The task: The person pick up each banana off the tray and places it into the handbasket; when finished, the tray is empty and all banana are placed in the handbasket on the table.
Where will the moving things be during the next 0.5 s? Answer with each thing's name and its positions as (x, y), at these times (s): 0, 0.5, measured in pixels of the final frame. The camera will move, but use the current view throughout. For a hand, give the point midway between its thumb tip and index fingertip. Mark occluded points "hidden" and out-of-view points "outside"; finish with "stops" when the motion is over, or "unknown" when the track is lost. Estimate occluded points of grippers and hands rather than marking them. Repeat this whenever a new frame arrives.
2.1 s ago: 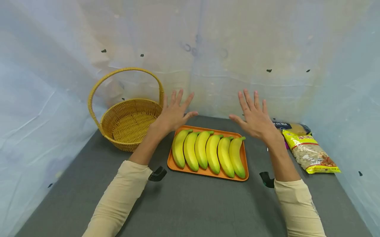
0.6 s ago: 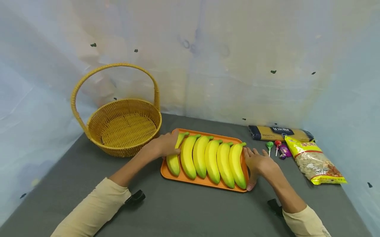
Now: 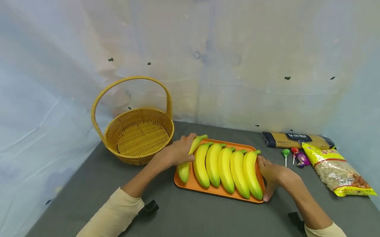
yellow banana: (186, 159) (149, 126)
left hand: (192, 144) (153, 116)

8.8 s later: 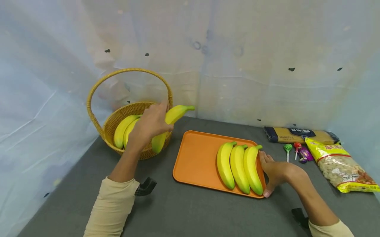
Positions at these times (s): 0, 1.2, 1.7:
yellow banana: (166, 123) (145, 129) (144, 130)
left hand: (167, 120) (145, 135) (145, 135)

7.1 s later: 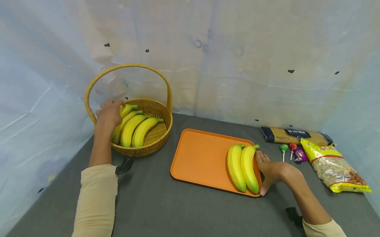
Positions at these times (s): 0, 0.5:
yellow banana: (118, 115) (111, 121)
left hand: (118, 111) (140, 107)

